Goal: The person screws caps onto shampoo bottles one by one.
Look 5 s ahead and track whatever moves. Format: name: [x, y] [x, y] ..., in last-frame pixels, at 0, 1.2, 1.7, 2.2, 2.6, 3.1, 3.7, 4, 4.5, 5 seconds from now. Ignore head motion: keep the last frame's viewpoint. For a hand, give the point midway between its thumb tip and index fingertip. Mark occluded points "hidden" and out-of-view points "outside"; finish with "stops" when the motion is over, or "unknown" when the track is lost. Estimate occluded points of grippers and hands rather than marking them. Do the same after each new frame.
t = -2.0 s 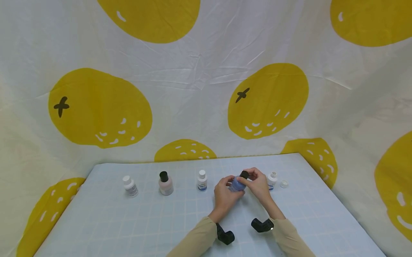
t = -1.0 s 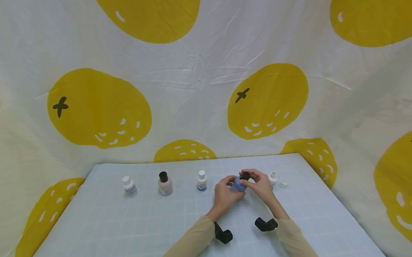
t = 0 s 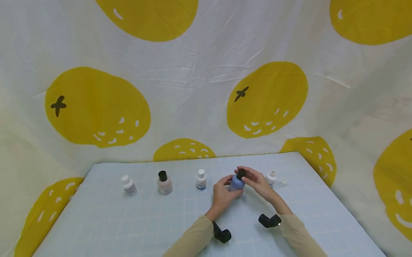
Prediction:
left hand: [239, 184] [239, 183] [238, 182] [236, 183] [236, 187] [244, 198] [264, 198] [266, 190] [269, 180] [270, 180]
right hand: [240, 174] [241, 174] [240, 173] [240, 174] [245, 179] [259, 184] [289, 180] [294, 175] [290, 177] [287, 180]

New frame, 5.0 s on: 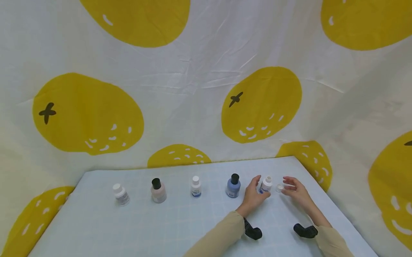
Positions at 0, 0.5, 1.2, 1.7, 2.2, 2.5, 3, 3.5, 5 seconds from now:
small white bottle cap: [280, 188] [280, 187] [278, 188] [277, 187] [277, 186] [280, 184] [280, 180] [278, 180] [273, 181]
right hand: [283, 185] [282, 187] [277, 189] [276, 188] [276, 187] [279, 184] [281, 180] [279, 181] [273, 180]

